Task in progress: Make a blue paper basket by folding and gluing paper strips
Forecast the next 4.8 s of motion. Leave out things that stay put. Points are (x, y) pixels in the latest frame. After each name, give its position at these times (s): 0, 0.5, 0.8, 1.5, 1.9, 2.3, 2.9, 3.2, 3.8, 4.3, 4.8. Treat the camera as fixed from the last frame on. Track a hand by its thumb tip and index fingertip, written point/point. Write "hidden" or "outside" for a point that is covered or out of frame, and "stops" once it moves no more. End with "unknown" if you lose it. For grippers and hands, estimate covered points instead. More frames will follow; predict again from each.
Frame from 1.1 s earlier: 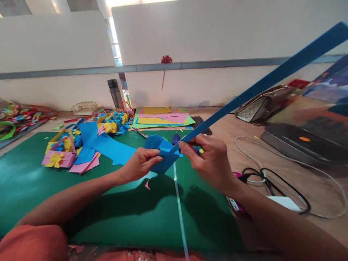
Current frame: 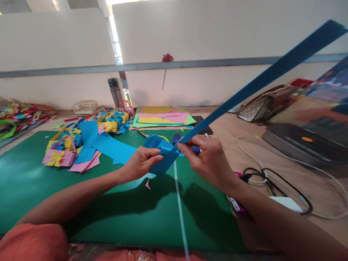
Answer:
long blue paper strip: (254, 86) (251, 86) (237, 89) (225, 95) (248, 76) (241, 78) (219, 88) (210, 93) (218, 98) (229, 105) (222, 106)
left hand: (164, 156)/(155, 166) (165, 155)/(157, 165) (165, 157)/(155, 166) (168, 156)/(155, 165) (165, 155)/(153, 164) (164, 155)/(153, 164) (165, 157)/(157, 167) (166, 158)/(155, 169) (167, 155)/(158, 165) (166, 155)/(162, 164) (169, 157)/(168, 160)
right hand: (179, 142)/(181, 150) (180, 142)/(180, 152) (179, 142)/(181, 151) (178, 141)/(184, 153) (183, 139)/(190, 152) (182, 141)/(188, 152) (179, 144)/(188, 155) (178, 145)/(183, 155) (175, 147)/(179, 156) stops

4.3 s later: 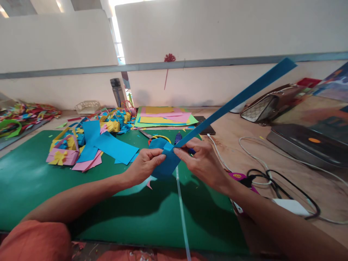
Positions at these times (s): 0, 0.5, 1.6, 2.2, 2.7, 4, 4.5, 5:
folded blue paper basket body: (166, 157) (166, 160) (164, 164) (164, 167) (162, 167) (161, 163) (160, 163) (159, 153)
long blue paper strip: (233, 104) (226, 106) (192, 109) (202, 108) (210, 197) (180, 203) (176, 203) (162, 180)
left hand: (168, 155)/(164, 164) (171, 157)/(170, 160) (174, 156)/(170, 158) (171, 154)/(166, 161) (170, 151)/(162, 160) (167, 147)/(159, 158) (166, 147)/(156, 156) (166, 144)/(165, 147)
right hand: (176, 147)/(180, 157) (176, 148)/(180, 158) (174, 145)/(175, 152) (172, 149)/(174, 156) (172, 149)/(167, 151) (173, 156)/(166, 152) (173, 157)/(166, 151) (174, 155)/(164, 150)

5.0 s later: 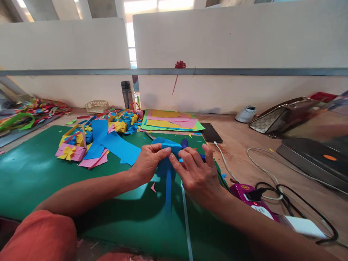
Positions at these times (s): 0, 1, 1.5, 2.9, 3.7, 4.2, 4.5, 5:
folded blue paper basket body: (167, 157) (165, 152) (169, 153) (169, 152) (165, 146) (164, 142) stops
long blue paper strip: (169, 185) (163, 201) (161, 187) (157, 192) (177, 166) (174, 160) stops
left hand: (175, 149)/(173, 152) (177, 164)/(161, 172) (177, 157)/(174, 162) (177, 154)/(169, 161) (162, 127)/(165, 136) (161, 127)/(161, 131) (162, 130)/(161, 129) (162, 131)/(160, 129)
right hand: (182, 161)/(172, 154) (182, 158)/(183, 163) (183, 155)/(187, 155) (180, 158)/(182, 161) (183, 150)/(182, 157) (174, 163)/(179, 174) (172, 163)/(177, 171) (171, 163)/(171, 159)

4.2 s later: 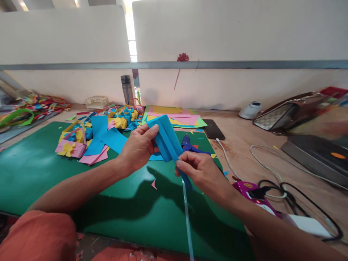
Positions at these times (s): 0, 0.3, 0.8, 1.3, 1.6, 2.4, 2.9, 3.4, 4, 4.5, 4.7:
left hand: (163, 123)/(162, 127) (163, 126)/(162, 125) (163, 127)/(161, 125) (169, 132)/(170, 134) (174, 138)/(173, 146) (172, 138)/(170, 146) (173, 139)/(170, 148) (173, 139)/(171, 147) (172, 139)/(170, 147) stops
right hand: (176, 160)/(180, 172) (174, 161)/(178, 169) (172, 160)/(172, 157) (175, 158)/(175, 166) (174, 157)/(174, 164) (173, 163)/(175, 175) (173, 163)/(176, 176) (174, 163)/(176, 175) (173, 165)/(175, 177) stops

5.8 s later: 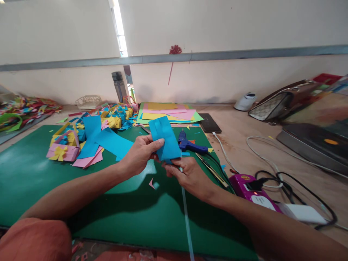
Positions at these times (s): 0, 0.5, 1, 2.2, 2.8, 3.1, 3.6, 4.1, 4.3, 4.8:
folded blue paper basket body: (165, 138) (165, 139) (165, 139) (165, 141) (162, 136) (161, 136) (163, 139) (159, 136) (159, 138) (167, 149)
long blue paper strip: (169, 161) (168, 161) (168, 162) (167, 163) (167, 160) (168, 158) (169, 153) (166, 145) (166, 146) (177, 150)
left hand: (168, 139)/(166, 146) (168, 139)/(165, 147) (167, 140)/(165, 148) (167, 141)/(166, 149) (165, 139)/(164, 145) (164, 138)/(163, 143) (168, 143)/(168, 146) (163, 135)/(163, 144) (162, 134)/(165, 144) (168, 143)/(175, 155)
right hand: (165, 165)/(168, 177) (166, 165)/(168, 177) (166, 166)/(166, 178) (165, 168)/(165, 177) (164, 166)/(169, 179) (164, 163)/(168, 178) (166, 152)/(171, 171) (173, 145)/(175, 149) (173, 148)/(182, 131) (179, 152)/(174, 141)

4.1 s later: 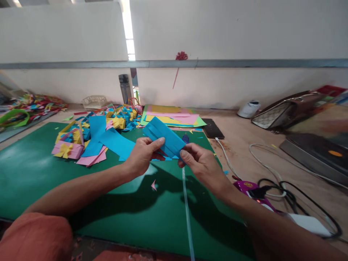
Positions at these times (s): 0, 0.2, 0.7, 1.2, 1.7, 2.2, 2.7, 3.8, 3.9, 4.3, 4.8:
folded blue paper basket body: (164, 138) (165, 140) (172, 152) (171, 163) (162, 176) (163, 184) (161, 184) (158, 170) (155, 173) (161, 187) (166, 190)
long blue paper strip: (171, 149) (171, 149) (181, 153) (179, 152) (168, 166) (212, 180) (165, 170) (185, 142) (184, 138) (194, 154) (189, 154)
left hand: (169, 138)/(168, 147) (167, 137)/(170, 147) (173, 147)/(180, 158) (164, 164)/(167, 153) (149, 160)/(151, 158) (152, 170)/(150, 176) (144, 170)/(141, 179) (157, 159)/(158, 165) (160, 162)/(159, 167) (173, 179)/(166, 180) (170, 179)/(166, 186)
right hand: (178, 149)/(179, 153) (178, 152)/(187, 135) (184, 156)/(179, 145) (187, 156)/(181, 146) (174, 172)/(169, 160) (171, 172)/(171, 169) (178, 168)/(177, 169) (225, 177)/(235, 143) (234, 170)/(249, 135) (188, 172)/(179, 173) (181, 178)/(180, 171)

